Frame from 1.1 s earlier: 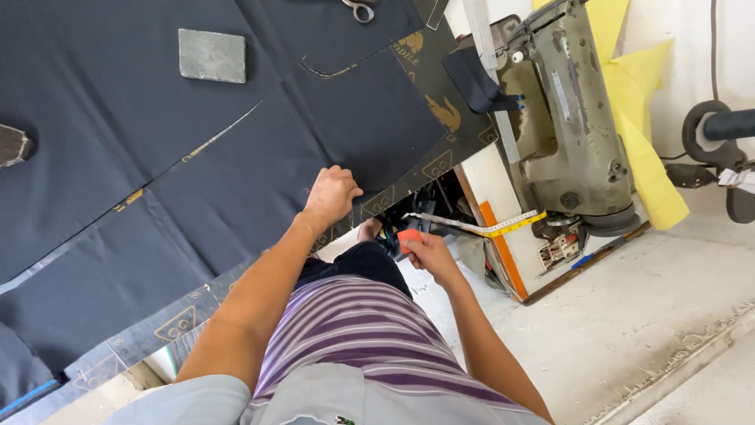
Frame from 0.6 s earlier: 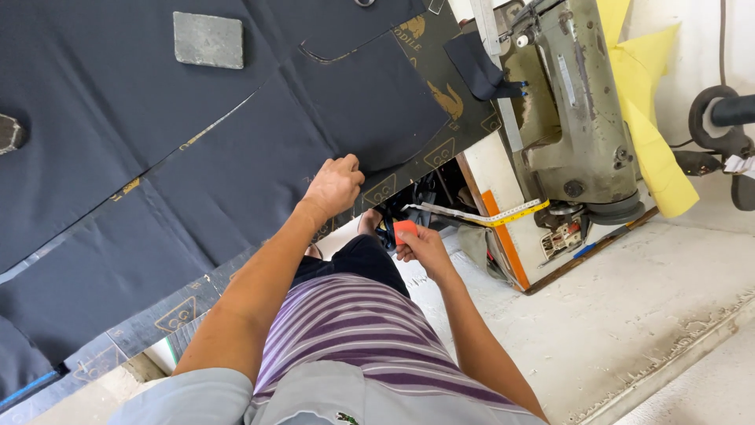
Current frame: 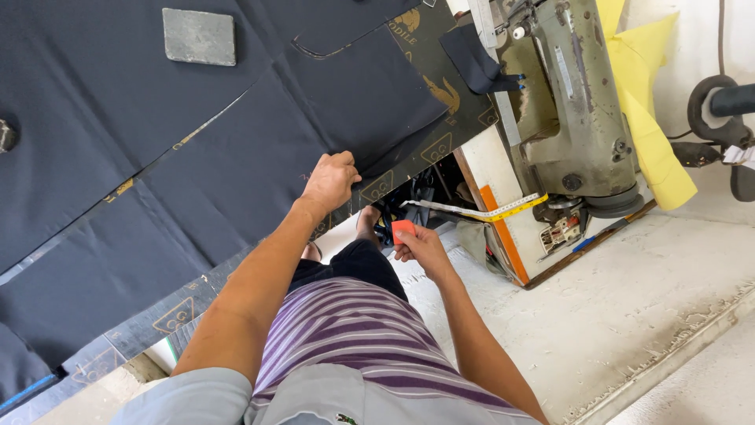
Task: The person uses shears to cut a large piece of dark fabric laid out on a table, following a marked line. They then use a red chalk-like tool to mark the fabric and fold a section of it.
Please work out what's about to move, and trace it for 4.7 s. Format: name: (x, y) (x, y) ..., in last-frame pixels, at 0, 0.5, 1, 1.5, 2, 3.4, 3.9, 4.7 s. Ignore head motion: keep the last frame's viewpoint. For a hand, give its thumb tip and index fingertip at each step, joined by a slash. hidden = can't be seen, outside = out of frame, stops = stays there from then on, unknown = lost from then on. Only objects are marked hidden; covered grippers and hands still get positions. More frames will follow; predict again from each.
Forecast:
red tailor's chalk: (403, 230) (389, 221) (388, 209) (396, 213) (393, 213) (328, 162) (334, 166) (482, 94)
long cut panel of dark fabric: (234, 181) (224, 181) (227, 178) (224, 180) (224, 178) (230, 180) (232, 179) (258, 155)
left hand: (361, 178)/(352, 182) (354, 170)/(347, 174) (361, 186)/(349, 184) (358, 178)/(348, 183) (359, 184)/(348, 184) (329, 193)/(326, 145) (329, 194)/(326, 142) (236, 72)/(238, 63)
right hand: (395, 233)/(395, 237) (382, 223)/(382, 225) (382, 211)/(381, 212) (390, 217)/(389, 215) (387, 216)/(386, 215) (327, 166)/(337, 172) (332, 170)/(343, 174) (479, 103)/(498, 90)

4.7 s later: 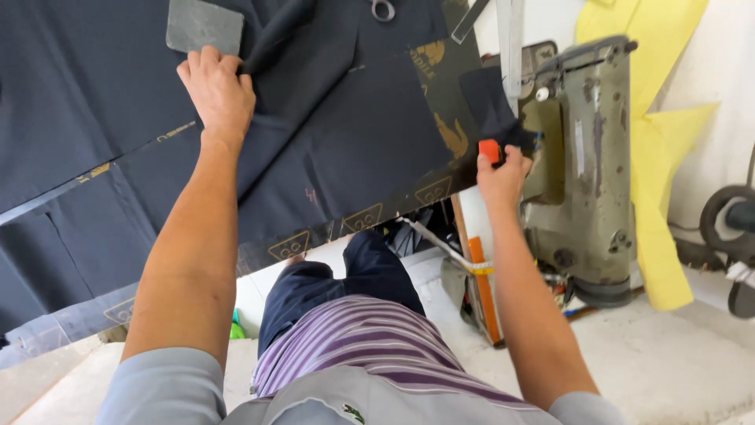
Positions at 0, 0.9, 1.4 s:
long cut panel of dark fabric: (242, 165) (213, 190) (190, 197)
left hand: (234, 77)/(238, 68) (231, 114)/(190, 109) (361, 231)/(366, 212)
right hand: (484, 157)/(508, 147) (413, 156)/(426, 155) (383, 135)/(384, 150)

